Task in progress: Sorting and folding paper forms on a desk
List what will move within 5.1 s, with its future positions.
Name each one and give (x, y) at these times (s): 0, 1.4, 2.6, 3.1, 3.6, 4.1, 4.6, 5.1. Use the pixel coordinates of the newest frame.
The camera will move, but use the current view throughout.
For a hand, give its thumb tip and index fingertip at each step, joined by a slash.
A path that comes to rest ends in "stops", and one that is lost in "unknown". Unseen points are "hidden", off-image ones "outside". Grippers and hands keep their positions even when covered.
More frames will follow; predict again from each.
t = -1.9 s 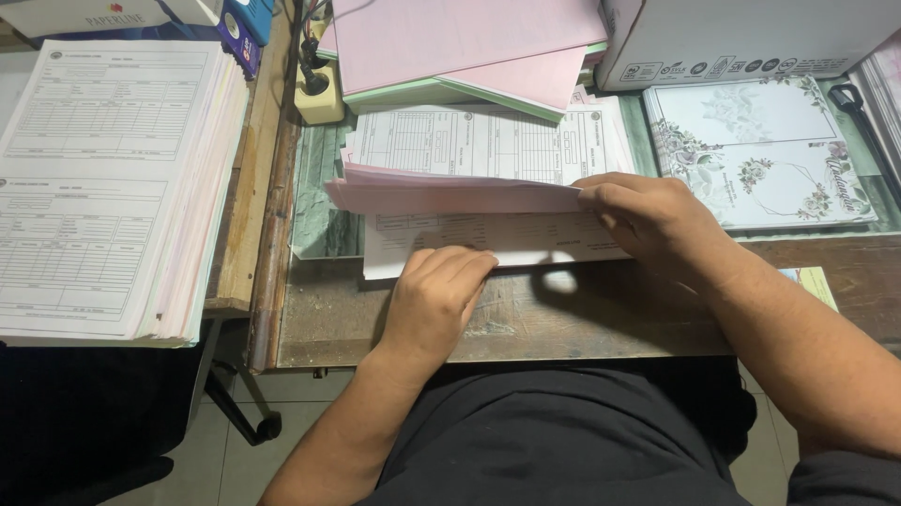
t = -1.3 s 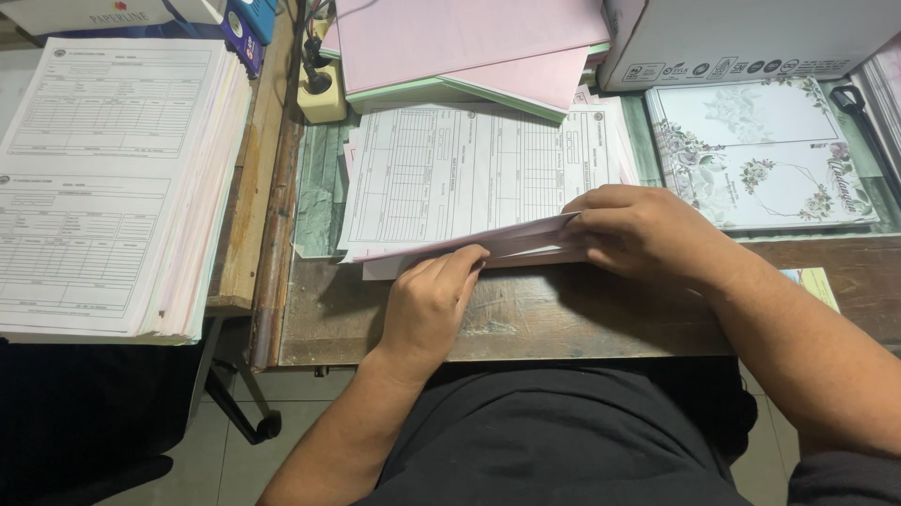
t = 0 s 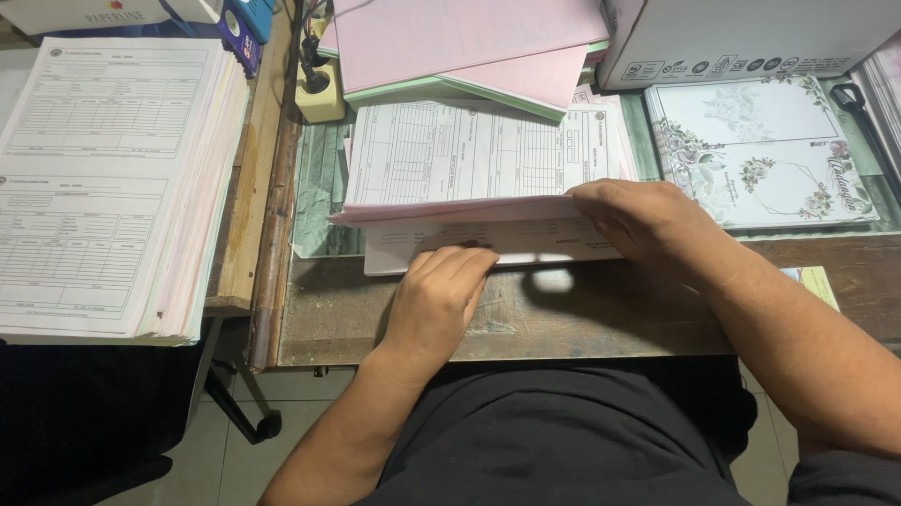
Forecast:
bundle of white and pink forms with a plain pink back: (476, 169) (479, 175) (501, 289) (556, 232) (572, 227) (575, 236) (593, 224) (590, 226)
left hand: (481, 276)/(495, 259) (459, 255)/(461, 245) (384, 290)/(381, 252) (376, 272)/(379, 244) (396, 291)/(341, 253) (411, 290)/(349, 240) (408, 284)/(385, 247) (410, 277)/(368, 239)
right hand: (599, 212)/(573, 204) (585, 231)/(578, 229) (688, 306)/(699, 220) (735, 244)/(784, 206) (753, 264)/(811, 226) (747, 263)/(838, 225) (737, 253)/(796, 204) (717, 260)/(767, 205)

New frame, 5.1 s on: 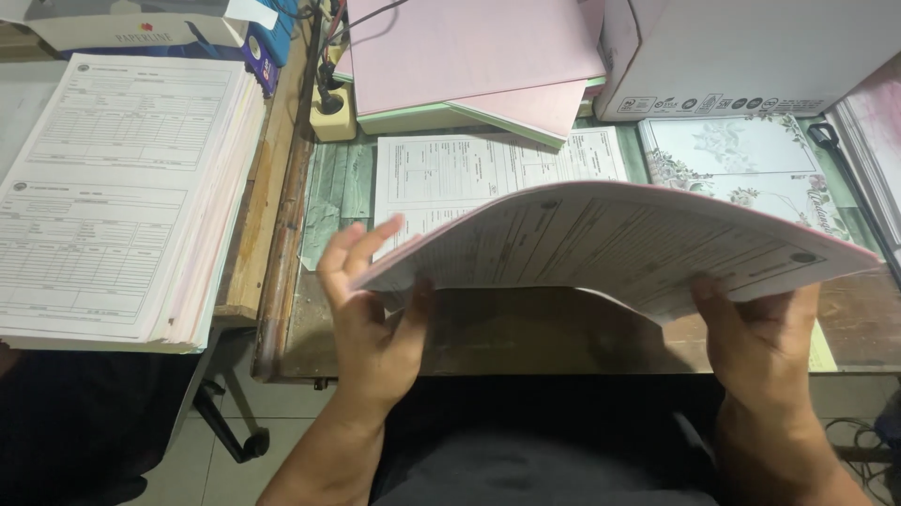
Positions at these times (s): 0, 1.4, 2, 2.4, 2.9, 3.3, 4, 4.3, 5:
bundle of white and pink forms with a plain pink back: (591, 242) (581, 252) (589, 250) (597, 334) (619, 330) (599, 307) (587, 315) (587, 311) (575, 292)
left hand: (421, 286)/(382, 249) (416, 313)/(384, 267) (403, 295)/(408, 271) (391, 294)/(361, 255) (488, 359)/(483, 333) (450, 325)/(429, 308) (457, 335)/(431, 306) (450, 330)/(424, 308) (416, 317)/(389, 265)
right hand: (708, 277)/(753, 227) (713, 303)/(742, 260) (716, 282)/(727, 249) (787, 376)/(757, 349) (762, 352)/(728, 372) (695, 337)/(710, 331) (772, 272)/(761, 217) (717, 284)/(692, 261) (743, 320)/(709, 278)

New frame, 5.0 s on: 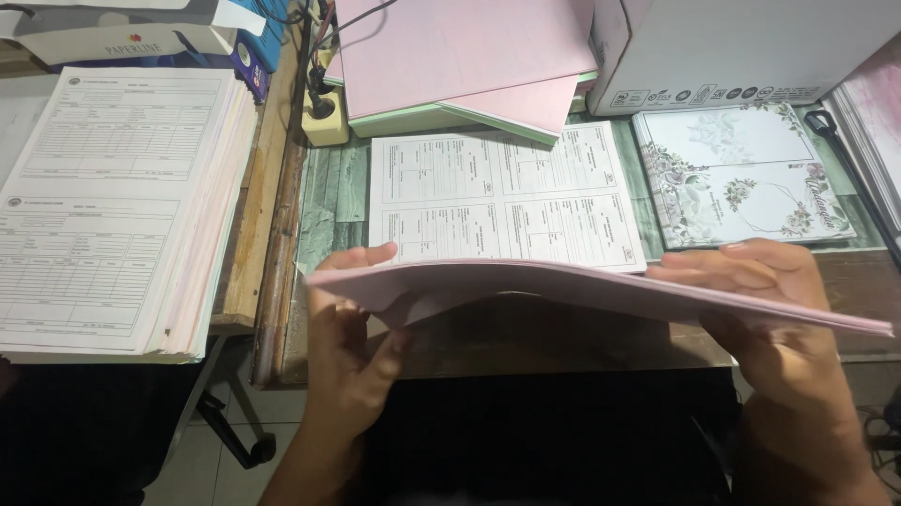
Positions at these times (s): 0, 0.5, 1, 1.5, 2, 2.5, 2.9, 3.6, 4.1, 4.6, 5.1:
bundle of white and pink forms with a plain pink back: (570, 291) (572, 273) (565, 261) (556, 262) (568, 245) (560, 297) (556, 274) (555, 254) (544, 276) (553, 92) (470, 16)
left hand: (410, 322)/(383, 269) (418, 310)/(407, 292) (415, 315)/(381, 280) (405, 319)/(364, 276) (400, 309)/(387, 293) (392, 307)/(373, 330) (393, 311)/(386, 324) (399, 301)/(380, 317) (359, 270)/(355, 246) (371, 268)/(406, 269) (400, 281)/(419, 283)
right hand: (740, 315)/(706, 273) (691, 294)/(711, 252) (696, 298)/(713, 260) (702, 299)/(716, 265) (710, 289)/(734, 261) (718, 299)/(732, 265) (711, 305)/(735, 270) (692, 295)/(708, 261) (681, 289)/(666, 250) (657, 141)/(660, 103) (576, 57)/(572, 18)

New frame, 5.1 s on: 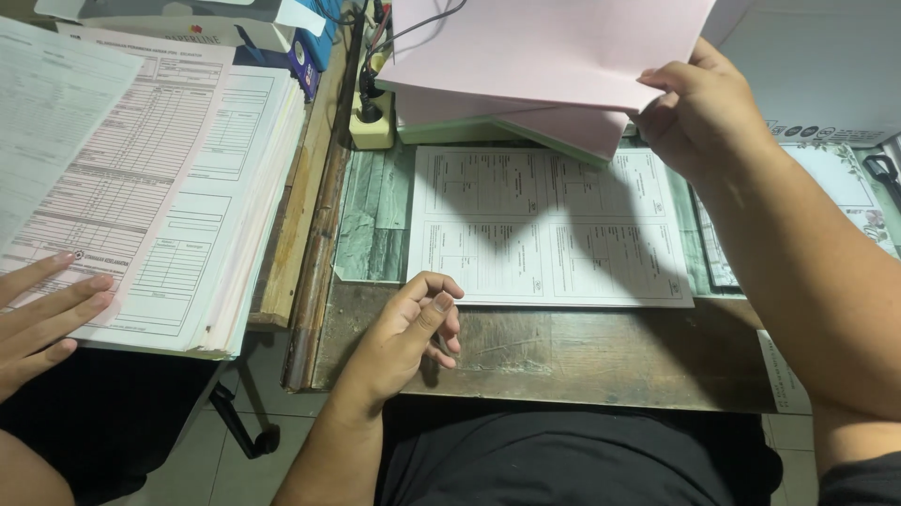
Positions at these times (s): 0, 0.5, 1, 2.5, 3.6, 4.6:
bundle of white and pink forms with a plain pink back: (542, 35) (521, 41) (522, 54) (550, 85) stops
left hand: (448, 299)/(462, 300) (458, 307)/(464, 304) (461, 308)/(464, 305) (540, 324)/(545, 285) (527, 286)/(534, 271) (529, 283)/(520, 279)
right hand: (646, 84)/(645, 45) (632, 59)/(635, 39) (627, 49)/(632, 43) (627, 320)/(605, 281) (641, 277)/(626, 271) (635, 299)/(618, 278)

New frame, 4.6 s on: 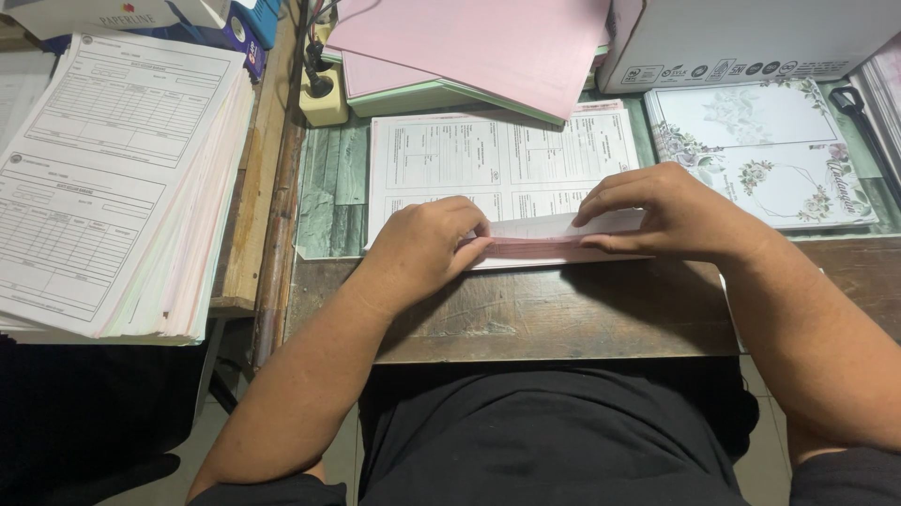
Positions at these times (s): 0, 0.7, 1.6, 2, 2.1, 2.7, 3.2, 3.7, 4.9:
left hand: (487, 245)/(477, 242) (501, 267)/(497, 259) (505, 257)/(502, 255) (504, 256)/(499, 257) (505, 257)/(500, 257) (504, 255)/(503, 252) (502, 256)/(506, 249) (496, 256)/(506, 242) (507, 251)/(505, 246)
right hand: (589, 251)/(572, 232) (595, 214)/(595, 199) (603, 227)/(595, 203) (600, 219)/(587, 211) (602, 228)/(579, 224) (593, 233)/(587, 220) (597, 229)/(578, 222) (591, 226)/(576, 216) (594, 210)/(579, 201)

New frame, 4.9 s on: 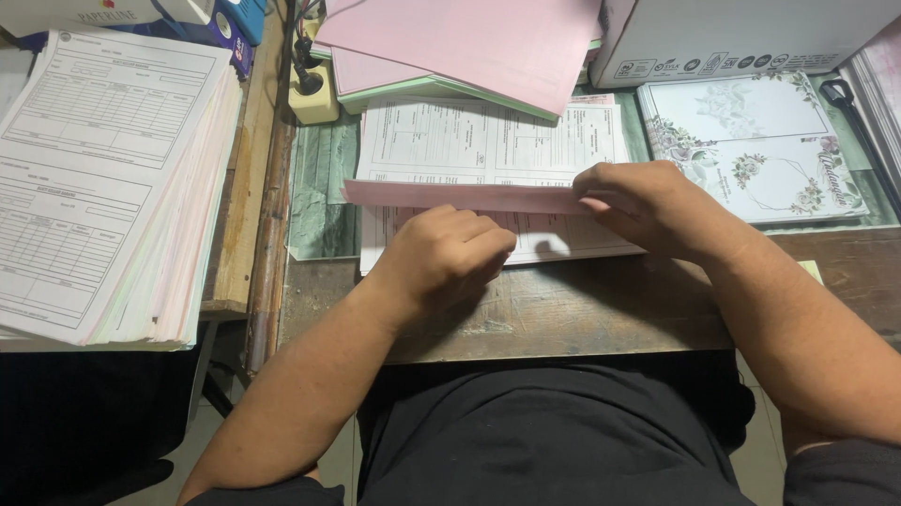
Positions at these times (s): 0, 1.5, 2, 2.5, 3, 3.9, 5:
right hand: (589, 206)/(573, 196) (588, 228)/(576, 219) (581, 229)/(577, 220) (580, 237)/(573, 226) (582, 226)/(569, 212) (580, 234)/(570, 226) (578, 236)/(570, 229)

